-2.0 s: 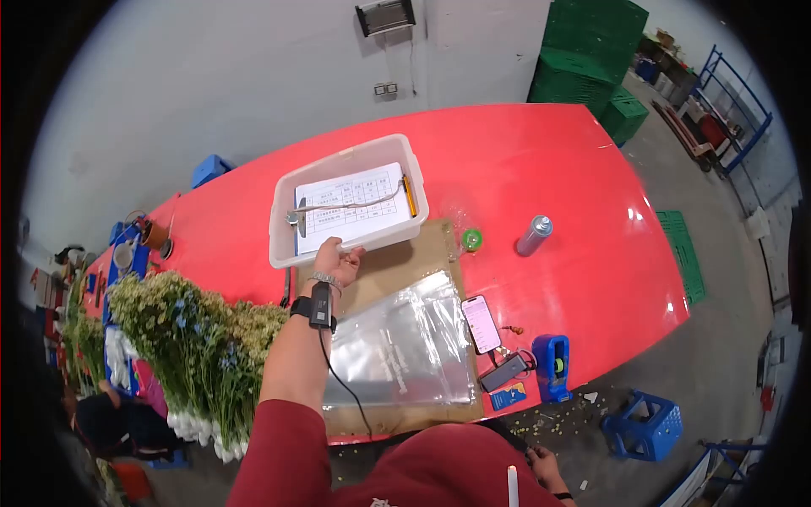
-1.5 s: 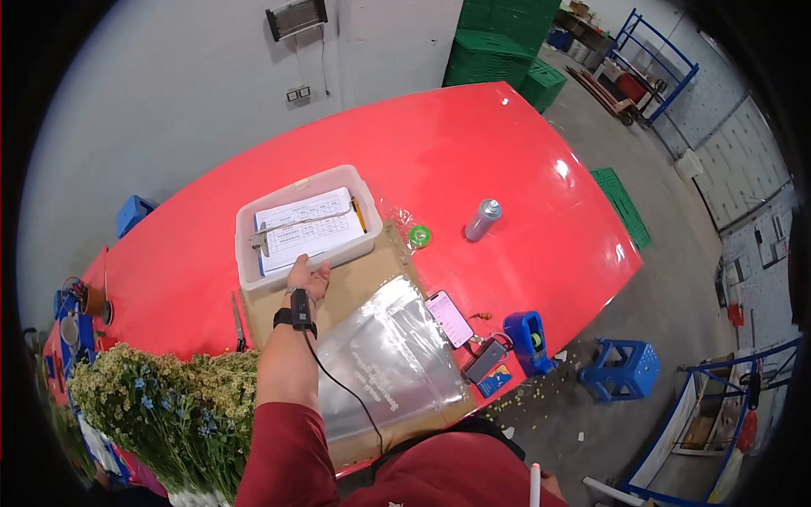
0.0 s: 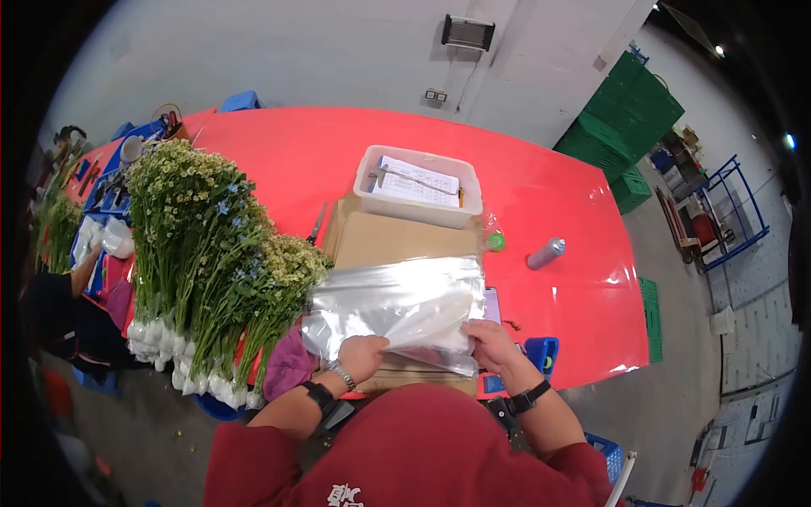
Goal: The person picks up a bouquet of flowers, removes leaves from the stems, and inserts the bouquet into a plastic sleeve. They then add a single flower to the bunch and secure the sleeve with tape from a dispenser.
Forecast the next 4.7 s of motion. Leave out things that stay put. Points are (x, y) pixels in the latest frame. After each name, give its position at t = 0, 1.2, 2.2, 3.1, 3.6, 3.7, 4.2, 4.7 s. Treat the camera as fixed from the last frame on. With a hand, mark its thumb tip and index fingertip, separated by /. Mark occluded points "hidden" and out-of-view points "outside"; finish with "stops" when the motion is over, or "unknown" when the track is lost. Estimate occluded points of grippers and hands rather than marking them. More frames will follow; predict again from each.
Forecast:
single clear printed plastic sleeve: (403, 319) (408, 311) (408, 311) (408, 311) (408, 313) (409, 313) (407, 312) (415, 308)
left hand: (383, 350)/(385, 347) (401, 351)/(411, 319) stops
right hand: (465, 327)/(456, 326) (462, 357)/(466, 353) (459, 357)/(467, 349) (468, 360)/(475, 358) (497, 339)/(492, 344) (501, 330)/(499, 334) (479, 323)/(484, 327) (465, 301)/(479, 291)

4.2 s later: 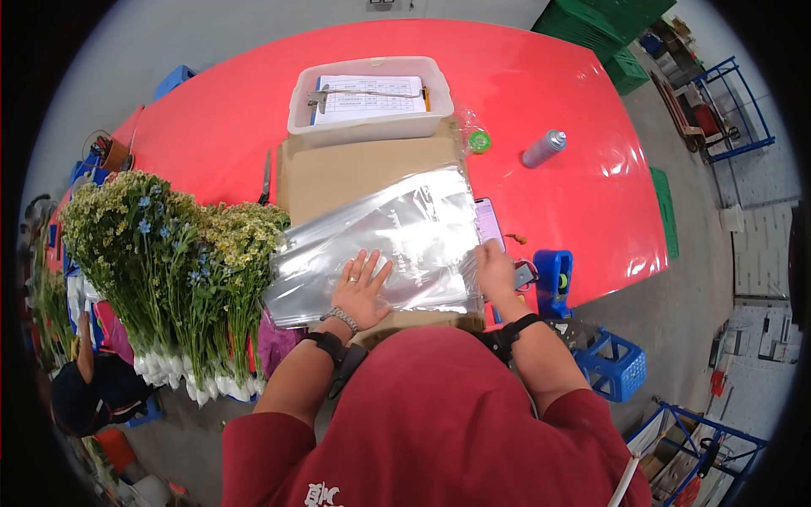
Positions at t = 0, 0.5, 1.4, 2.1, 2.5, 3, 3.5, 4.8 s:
single clear printed plastic sleeve: (385, 255) (391, 251) (397, 241) (408, 238) (423, 254) (418, 252) (416, 253) (396, 249)
right hand: (473, 253)/(481, 256) (448, 234)/(464, 219) (454, 193)/(467, 180) (489, 189)/(492, 193) (510, 277)/(505, 289) (508, 275)/(497, 284) (497, 282)/(496, 282) (471, 239)/(464, 229)

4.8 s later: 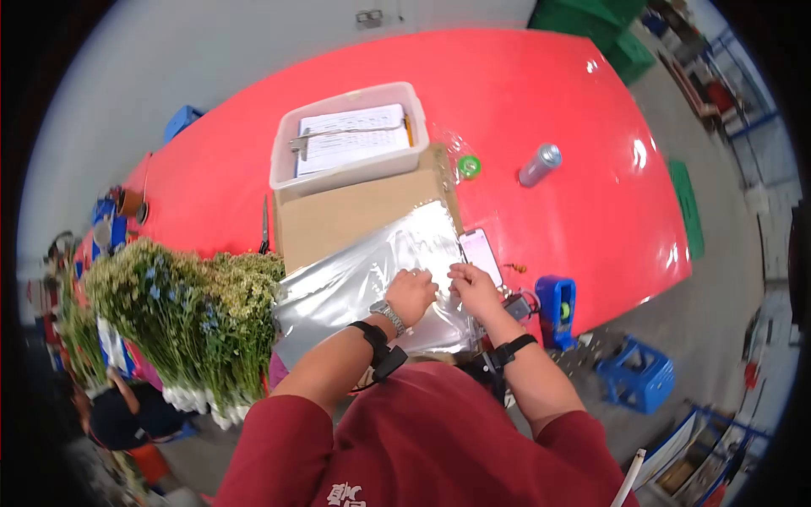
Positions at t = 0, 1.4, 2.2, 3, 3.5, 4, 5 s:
single clear printed plastic sleeve: (383, 294) (349, 326) (373, 339) (439, 284) (429, 292) (415, 303) (382, 305)
left hand: (433, 293)/(430, 290) (334, 340)/(319, 321) (317, 353)/(318, 353) (313, 323)/(296, 300) (335, 347)/(307, 323) (350, 351)/(321, 323) (289, 337)/(276, 327)
right hand: (456, 280)/(449, 269) (394, 305)/(402, 288) (417, 319)/(417, 315) (507, 277)/(505, 275) (495, 274)/(493, 273) (488, 299)/(486, 299) (459, 288)/(459, 285)

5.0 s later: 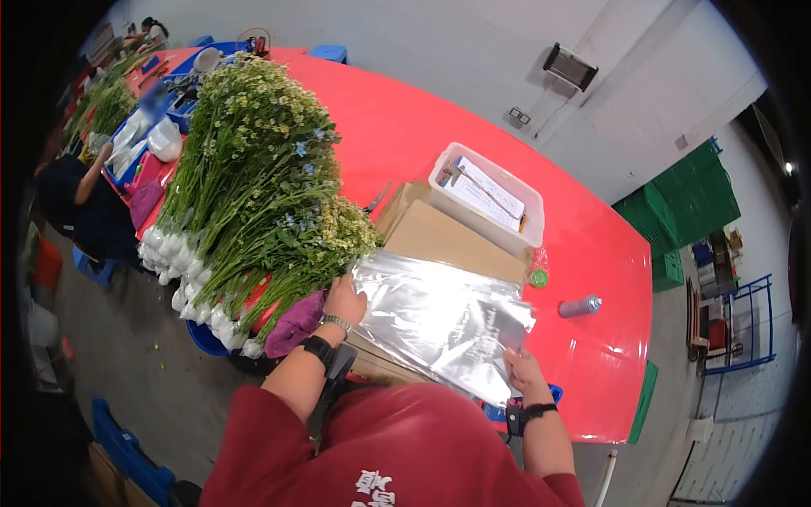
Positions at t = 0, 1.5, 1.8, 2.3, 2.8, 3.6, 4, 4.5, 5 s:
single clear printed plastic sleeve: (450, 324) (437, 313) stops
bouquet of daisies and blue flowers: hidden (207, 148) (164, 159) (288, 269) (589, 403) (622, 484) stops
left hand: (359, 294)/(350, 278) (183, 227)/(167, 216) (134, 274)/(115, 268) (308, 437)/(311, 426) (482, 494)/(492, 485) outside/(581, 506) (590, 504)/(599, 502) (609, 502)/(616, 501) outside
right hand: (511, 346)/(508, 345) (521, 419)/(519, 417) (516, 414)/(516, 409) (515, 436)/(514, 428) (531, 494)/(530, 461) (555, 501)/(547, 492) (538, 500)/(533, 497) (524, 498)/(523, 493) (546, 503)/(537, 499)

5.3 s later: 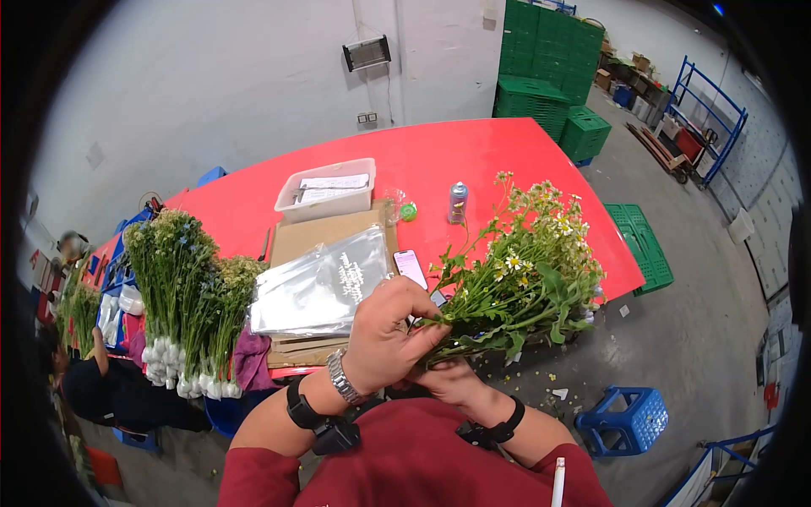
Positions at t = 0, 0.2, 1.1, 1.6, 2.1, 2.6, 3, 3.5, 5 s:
bouquet of daisies and blue flowers: (507, 289) (504, 289) (492, 286) (496, 281) (493, 284) (483, 277) (484, 283) (498, 284) (491, 282)
left hand: (438, 326)/(430, 318) (429, 326)/(422, 319) (402, 329)/(390, 299) (417, 322)/(412, 312) (420, 316)/(409, 312) (356, 332)/(350, 319) (420, 330)/(411, 327) (434, 327)/(421, 322) (385, 329)/(377, 313)
right hand: (402, 367)/(398, 373) (398, 371)/(396, 379) (393, 368)/(392, 368) (390, 364)/(388, 365) (392, 373)/(389, 373) (395, 368)/(391, 366) (386, 372)/(383, 363) (397, 375)/(395, 366) (397, 364)/(394, 365)

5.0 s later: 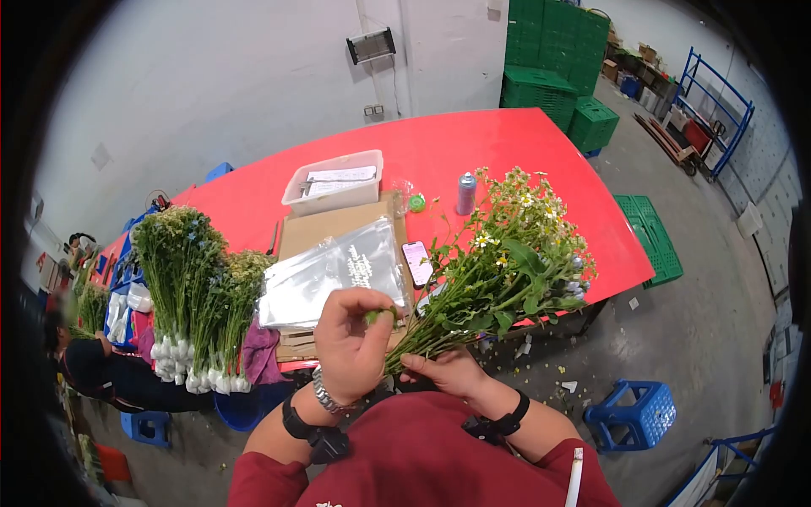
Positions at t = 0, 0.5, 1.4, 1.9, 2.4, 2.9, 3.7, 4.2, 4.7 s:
bouquet of daisies and blue flowers: (501, 273) (494, 268) (495, 267) (499, 266) (494, 265) (495, 273) (485, 277) (484, 282) (469, 281)
left hand: (393, 321)/(385, 305) (426, 314)/(427, 302) (433, 321)/(433, 310) (435, 339)/(432, 333) (418, 328)/(429, 312) (369, 320)/(368, 319) (429, 308)/(430, 283) (433, 289)/(426, 276) (360, 369)/(355, 366)
right hand: (406, 357)/(403, 358) (403, 360)/(400, 360) (402, 363)/(401, 360) (407, 357)/(405, 357) (404, 366)/(400, 355) (402, 363)/(398, 361) (389, 376)/(389, 373) stops

